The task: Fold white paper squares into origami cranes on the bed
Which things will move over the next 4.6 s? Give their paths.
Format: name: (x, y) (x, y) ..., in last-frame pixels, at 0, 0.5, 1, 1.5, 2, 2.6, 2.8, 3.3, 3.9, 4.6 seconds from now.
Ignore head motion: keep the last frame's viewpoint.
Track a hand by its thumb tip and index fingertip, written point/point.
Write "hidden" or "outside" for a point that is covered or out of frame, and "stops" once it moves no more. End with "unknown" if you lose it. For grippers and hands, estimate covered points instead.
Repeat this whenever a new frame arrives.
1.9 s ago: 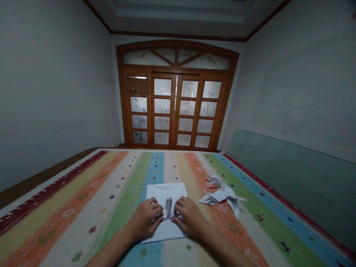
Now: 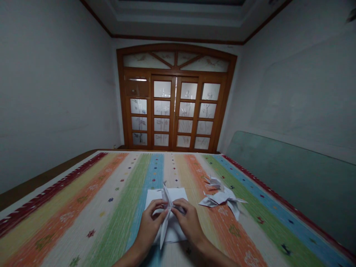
white origami paper: (167, 211) (167, 215) (167, 217) (167, 217) (171, 223) (173, 232) (174, 232) (172, 233) (172, 222) (167, 219)
left hand: (169, 209)/(168, 204) (167, 209)/(163, 202) (164, 207)/(163, 200) (163, 205)/(161, 196) (170, 213)/(169, 203) (168, 208)/(166, 218) (170, 211)/(167, 211) (168, 207)/(160, 197) (174, 215)/(169, 217) (167, 208)/(166, 213)
right hand: (169, 205)/(169, 208) (167, 208)/(166, 209) (166, 211)/(168, 207) (167, 212)/(170, 205) (170, 211)/(170, 212) (167, 212)/(169, 212) (167, 213)/(167, 209) (166, 217)/(167, 208) (171, 205)/(176, 205) (170, 213)/(171, 213)

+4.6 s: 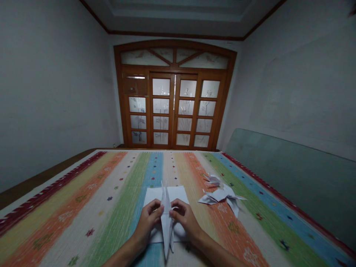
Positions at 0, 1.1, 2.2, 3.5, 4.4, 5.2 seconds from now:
white origami paper: (166, 217) (165, 217) (167, 214) (169, 223) (170, 220) (171, 223)
left hand: (166, 206)/(165, 211) (163, 207)/(161, 202) (158, 215)/(162, 221) (166, 214)/(166, 207) (164, 218)/(167, 210) (163, 225)/(168, 219)
right hand: (169, 211)/(170, 211) (166, 210)/(170, 206) (178, 213)/(170, 205) (170, 214)/(169, 214) (175, 217)/(176, 210) (178, 220)/(174, 218)

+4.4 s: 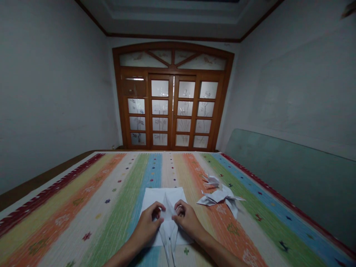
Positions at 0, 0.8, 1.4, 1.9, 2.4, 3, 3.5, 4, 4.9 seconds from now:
left hand: (162, 220)/(165, 212) (161, 227)/(166, 222) (159, 233)/(167, 221) (166, 232)/(165, 198) (166, 226)/(168, 214) (165, 213)/(167, 211) (167, 215)/(166, 209) (174, 220)/(173, 217) (171, 223)/(171, 216)
right hand: (174, 219)/(174, 212) (177, 222)/(172, 220) (177, 223)/(171, 220) (173, 215)/(172, 208) (174, 219)/(171, 215) (173, 223)/(174, 222) (176, 216)/(178, 213) (170, 217)/(178, 200) (174, 208)/(174, 213)

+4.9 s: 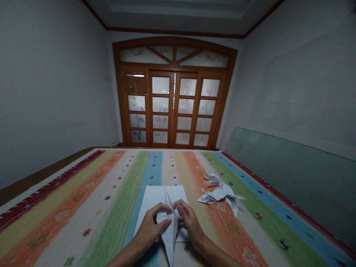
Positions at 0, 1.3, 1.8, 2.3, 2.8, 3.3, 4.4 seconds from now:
left hand: (172, 220)/(172, 214) (168, 214)/(161, 209) (162, 226)/(161, 201) (160, 222)/(158, 202) (163, 215)/(162, 219) (161, 211)/(158, 214) (163, 212)/(161, 212)
right hand: (175, 206)/(174, 211) (167, 220)/(175, 210) (174, 227)/(172, 204) (174, 227)/(168, 217) (175, 224)/(171, 216) (178, 215)/(176, 206) (178, 213)/(175, 211)

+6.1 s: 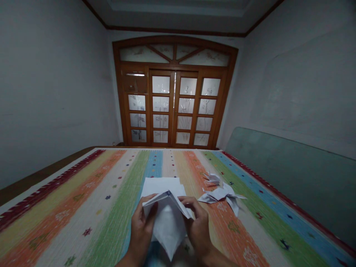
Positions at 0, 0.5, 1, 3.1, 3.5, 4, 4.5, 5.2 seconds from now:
white origami paper: (169, 221) (171, 216) (170, 209) (171, 226) (175, 230) (176, 229) (181, 218) (177, 225)
left hand: (158, 204)/(157, 202) (168, 216)/(163, 209) (147, 188)/(168, 187) (165, 211)/(165, 207) (169, 211)/(165, 212) (162, 201)/(158, 204) (160, 199)/(156, 200) (155, 192)/(162, 192)
right hand: (178, 208)/(180, 208) (178, 211)/(177, 208) (180, 216)/(175, 195) (191, 229)/(167, 201) (196, 231)/(178, 216) (190, 256)/(180, 229) unknown

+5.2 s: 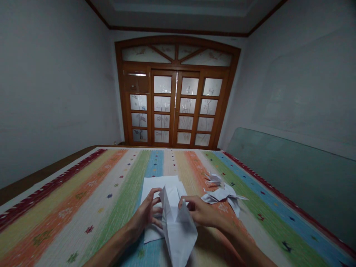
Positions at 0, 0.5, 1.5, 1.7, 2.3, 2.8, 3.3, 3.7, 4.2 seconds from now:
white origami paper: (177, 224) (167, 222) (166, 200) (166, 201) (164, 200) stops
left hand: (156, 191)/(163, 192) (167, 205)/(167, 199) (151, 193)/(147, 184) (148, 191)/(146, 179) (152, 202)/(156, 192) (163, 215)/(168, 200) (172, 207)/(172, 192) (173, 200)/(170, 187) (159, 198)/(155, 185)
right hand: (183, 216)/(182, 216) (177, 218)/(176, 218) (194, 196)/(182, 195) (191, 196)/(182, 192) (183, 209)/(176, 207) (177, 216)/(171, 203) (175, 218)/(174, 199) stops

